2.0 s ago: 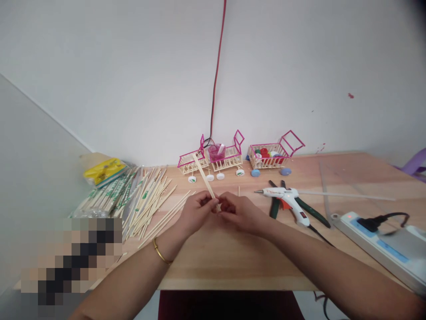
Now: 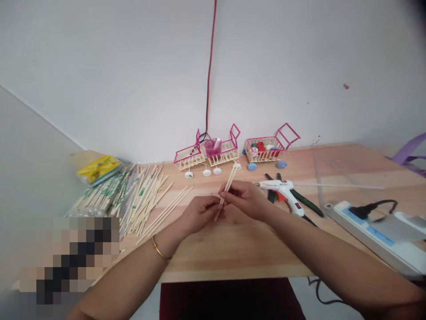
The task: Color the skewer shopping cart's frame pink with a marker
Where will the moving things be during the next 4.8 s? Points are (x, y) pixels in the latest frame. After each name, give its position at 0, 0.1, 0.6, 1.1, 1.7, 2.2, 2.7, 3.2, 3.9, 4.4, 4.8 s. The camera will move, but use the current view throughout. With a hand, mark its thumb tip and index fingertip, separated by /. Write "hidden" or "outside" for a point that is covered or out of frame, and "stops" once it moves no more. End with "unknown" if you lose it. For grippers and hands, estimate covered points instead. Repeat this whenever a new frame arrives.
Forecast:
bamboo skewer: (225, 192) (226, 190) (227, 188) (233, 179) (220, 211) stops
bamboo skewer: (227, 192) (228, 190) (228, 188) (231, 177) (207, 162) (188, 159) stops
left hand: (223, 206)/(226, 213) (223, 206)/(227, 209) (223, 210)/(227, 211) (205, 190)/(203, 194) (183, 177)/(187, 177) (170, 168)/(174, 168) (171, 168)/(175, 165) stops
right hand: (221, 194)/(221, 197) (222, 195)/(221, 196) (222, 197)/(223, 199) (229, 175)/(233, 172) (225, 190)/(232, 191) (205, 158)/(199, 156) (201, 156)/(201, 158) (204, 155)/(201, 158) (203, 152)/(201, 151) (205, 153)/(203, 157) (202, 152)/(202, 155)

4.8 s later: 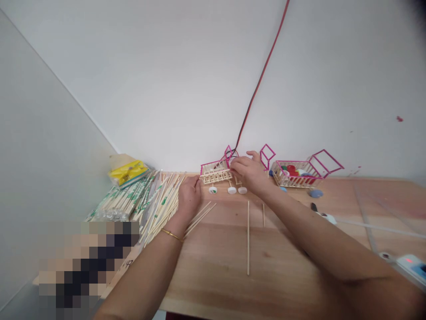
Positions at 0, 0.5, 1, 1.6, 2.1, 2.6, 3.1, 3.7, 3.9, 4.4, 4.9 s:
white hot glue gun: (329, 219) (329, 219) (329, 219) (329, 219) (329, 219) (326, 224) (342, 204) (343, 210) stops
green-handled wire cutters: (315, 208) (315, 208) (315, 208) (315, 208) (315, 208) (315, 208) (315, 208) (325, 222) (321, 223) (294, 211) (269, 213)
bamboo skewer: (216, 173) (216, 175) (220, 180) (257, 202) (247, 198) (247, 198) (250, 198) (250, 200) (250, 199) (268, 218) (263, 216)
left hand: (199, 180)/(202, 177) (200, 180)/(202, 178) (208, 181)/(199, 165) (246, 205)/(248, 208) (239, 206)/(238, 206) (239, 207)/(238, 207) (239, 208)/(240, 208) (240, 208)/(241, 208) (238, 207)/(240, 207) (259, 224)/(256, 230) (257, 225)/(256, 226)
right hand: (233, 168)/(232, 171) (230, 167)/(229, 171) (235, 180)/(236, 183) (275, 196)/(273, 192) (361, 226)/(360, 231) (330, 239)/(339, 246) (343, 215)/(348, 219) (346, 230)/(345, 232) (339, 237)/(340, 238) (303, 225)/(302, 227) (289, 239)/(257, 230)

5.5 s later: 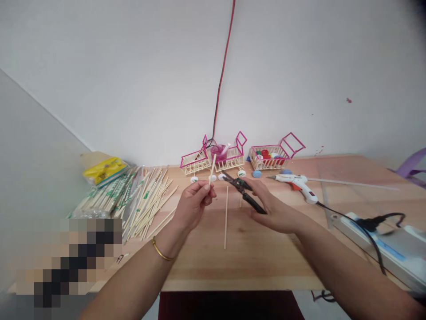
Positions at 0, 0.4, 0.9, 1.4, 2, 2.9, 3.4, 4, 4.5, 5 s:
green-handled wire cutters: (242, 188) (233, 195) (235, 197) (236, 211) (233, 215) (234, 217) (234, 218) (231, 221) (230, 214) (258, 194)
bamboo skewer: (212, 172) (228, 184) (231, 186) (225, 204) (221, 205) (224, 210) (226, 209) (225, 211) (224, 196) (213, 189)
short bamboo skewer piece: hidden hidden hidden hidden hidden hidden hidden hidden (201, 230) (203, 213)
left hand: (211, 185)/(211, 189) (222, 194)/(220, 197) (225, 198)/(223, 199) (221, 219)/(227, 189) (218, 219)/(225, 194) (220, 225)/(229, 201) (222, 225)/(231, 205) (219, 228)/(231, 207) (216, 217)/(224, 194) (218, 199)/(215, 190)
right hand: (251, 211)/(241, 179) (247, 218)/(233, 184) (246, 221)/(233, 185) (248, 229)/(228, 200) (245, 231)/(226, 204) (249, 235)/(227, 209) (250, 238)/(226, 204) (246, 237)/(227, 209) (246, 231)/(230, 209) (264, 208)/(264, 191)

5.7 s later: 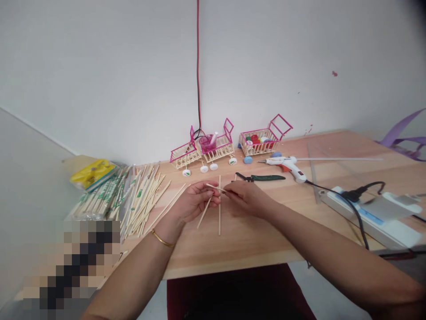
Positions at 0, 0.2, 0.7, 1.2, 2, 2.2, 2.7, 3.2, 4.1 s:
bamboo skewer: (217, 188) (222, 182) (217, 186) (215, 198) (227, 190) (226, 190) (217, 190) (223, 189) (221, 188)
short bamboo skewer piece: (204, 212) (209, 203) (215, 190) (209, 193) (192, 207) stops
bamboo skewer: hidden hidden (156, 220) (156, 220) (156, 220) (176, 191) (206, 181) (222, 186) (221, 184)
left hand: (215, 194)/(217, 186) (207, 184)/(205, 176) (203, 180)/(199, 173) (204, 180)/(201, 178) (172, 196)/(172, 200) (172, 193)/(172, 196) (212, 184)/(211, 181) (221, 191)/(223, 187) (224, 192)/(226, 193)
right hand: (226, 192)/(223, 196) (231, 191)/(227, 188) (226, 196)/(222, 198) (223, 200)/(219, 201) (226, 196)/(227, 198) (226, 196)/(227, 198) (220, 206)/(220, 205) (221, 199)/(226, 203) (220, 204)/(220, 206)

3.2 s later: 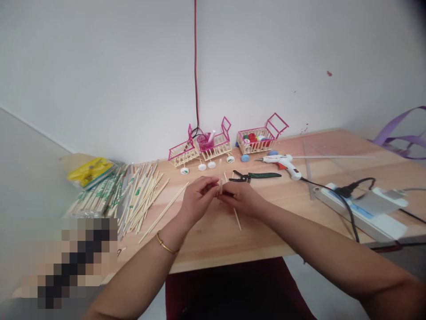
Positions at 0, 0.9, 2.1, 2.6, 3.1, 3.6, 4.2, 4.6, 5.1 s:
green-handled wire cutters: (249, 178) (249, 178) (247, 184) (244, 175) (232, 187) stops
bamboo skewer: (220, 186) (219, 185) (202, 188) (205, 191) (217, 188) hidden hidden hidden hidden
bamboo skewer: (219, 182) (219, 180) (190, 169) (198, 167) (222, 177) (230, 181) (232, 180) (230, 177) (227, 175)
left hand: (219, 188)/(220, 184) (221, 189)/(223, 190) (198, 174)/(197, 174) (207, 180)/(207, 181) (221, 191)/(224, 193) (220, 194)/(224, 198) (220, 193)/(224, 196) (227, 195)/(225, 186) (227, 194)/(223, 184)
right hand: (219, 196)/(223, 200) (218, 201)/(218, 203) (249, 194)/(251, 179) (247, 188)/(235, 173) (239, 204)/(223, 185) (235, 204)/(221, 184) (233, 202)/(221, 188) (232, 203)/(216, 181) (231, 202)/(218, 186)

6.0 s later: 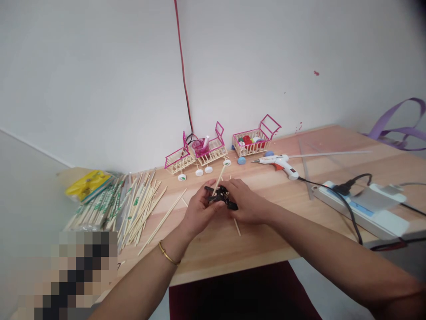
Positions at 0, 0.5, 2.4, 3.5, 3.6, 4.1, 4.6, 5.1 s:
green-handled wire cutters: (223, 196) (224, 196) (227, 189) (224, 194) (224, 194) (232, 183) (233, 181) (242, 185)
bamboo skewer: (218, 180) (222, 183) hidden (218, 195) (218, 195) (204, 188) (187, 175) (183, 180)
left hand: (224, 203)/(217, 182) (216, 197)/(213, 176) unknown
right hand: (231, 209)/(217, 187) (233, 209)/(221, 194) (232, 202)/(221, 186) (230, 205)/(229, 198) (230, 205)/(229, 198) (234, 195)/(229, 188) (236, 192)/(233, 181) (230, 189)/(230, 181)

